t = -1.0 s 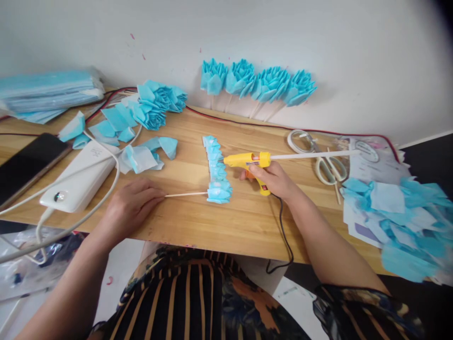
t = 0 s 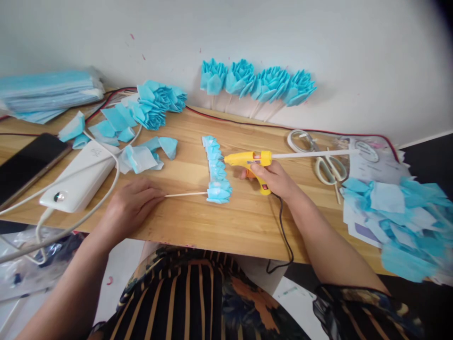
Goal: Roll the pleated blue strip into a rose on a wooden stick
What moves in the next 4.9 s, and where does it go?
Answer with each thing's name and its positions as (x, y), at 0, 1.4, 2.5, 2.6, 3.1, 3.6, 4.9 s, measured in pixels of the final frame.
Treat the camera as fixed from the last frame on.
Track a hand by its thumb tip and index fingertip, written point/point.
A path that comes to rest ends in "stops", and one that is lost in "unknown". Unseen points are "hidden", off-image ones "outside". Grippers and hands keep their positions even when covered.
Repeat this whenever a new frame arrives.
yellow hot glue gun: (253, 161) (242, 163) (244, 162) (244, 162) (247, 163) (250, 163) (255, 160)
right hand: (250, 164)/(242, 177) (237, 168)/(233, 180) (238, 167)/(234, 180) (239, 166)/(234, 180) (242, 166)/(238, 179) (246, 166)/(239, 179) (254, 162)/(246, 176)

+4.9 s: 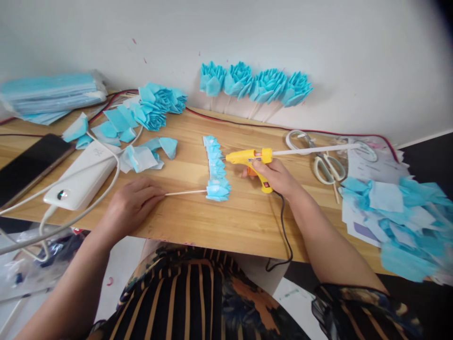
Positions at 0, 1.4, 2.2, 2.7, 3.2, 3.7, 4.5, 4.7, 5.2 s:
left hand: (162, 194)/(165, 196) (162, 191)/(163, 196) (164, 189)/(167, 190) (158, 193)/(165, 195) (159, 187)/(167, 190) (162, 185)/(170, 186) (162, 188)/(169, 192) (161, 188)/(171, 192) (165, 189)/(164, 194)
right hand: (252, 161)/(244, 175) (263, 153)/(256, 174) (266, 150)/(248, 170) (267, 151)/(251, 172) (267, 151)/(250, 170) (266, 151)/(249, 170) (264, 153)/(249, 169) (261, 156)/(247, 172) (256, 164)/(248, 177)

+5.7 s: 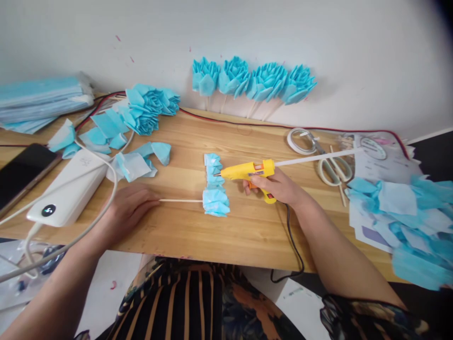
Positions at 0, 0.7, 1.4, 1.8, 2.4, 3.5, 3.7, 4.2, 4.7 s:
right hand: (248, 178)/(248, 192) (245, 180)/(253, 194) (244, 181)/(255, 195) (245, 180)/(255, 194) (244, 181)/(256, 194) (245, 180)/(255, 191) (245, 181)/(256, 192) (254, 174)/(253, 186) (252, 170)/(247, 181)

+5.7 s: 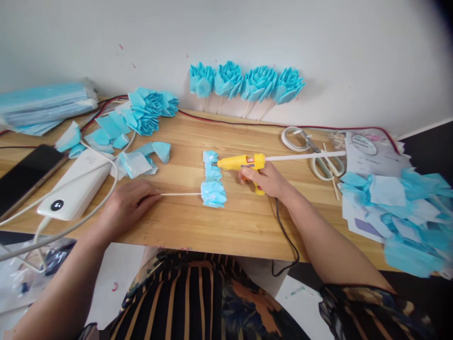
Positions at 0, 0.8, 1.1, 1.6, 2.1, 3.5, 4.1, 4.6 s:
yellow hot glue gun: (245, 163) (243, 163) (246, 162) (252, 157) (246, 157) (244, 157) (246, 158) (253, 157)
right hand: (239, 169)/(243, 184) (238, 169)/(244, 183) (239, 168)/(244, 182) (247, 160)/(243, 173) (239, 161)/(241, 177) (237, 163)/(243, 178) (239, 165)/(245, 179) (245, 160)/(245, 172)

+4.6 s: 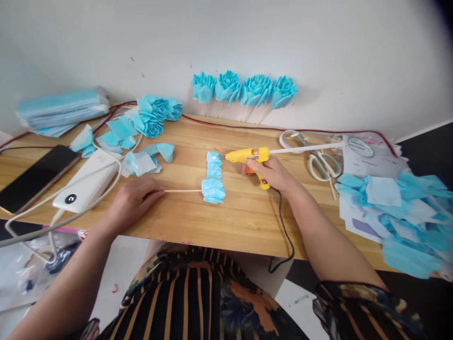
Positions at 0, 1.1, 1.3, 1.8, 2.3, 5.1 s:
left hand: (164, 191)/(160, 196) (164, 190)/(161, 194) (164, 190)/(160, 196) (164, 191)/(161, 196) (163, 191)/(162, 196) (187, 241)/(193, 231)
right hand: (243, 160)/(244, 172) (260, 147)/(245, 164) stops

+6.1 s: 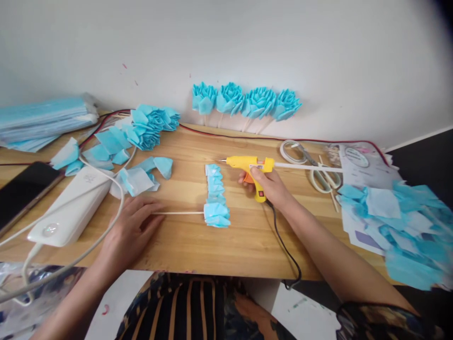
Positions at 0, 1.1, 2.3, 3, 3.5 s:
left hand: (161, 212)/(165, 209) (172, 201)/(185, 191) (206, 162)/(205, 165) stops

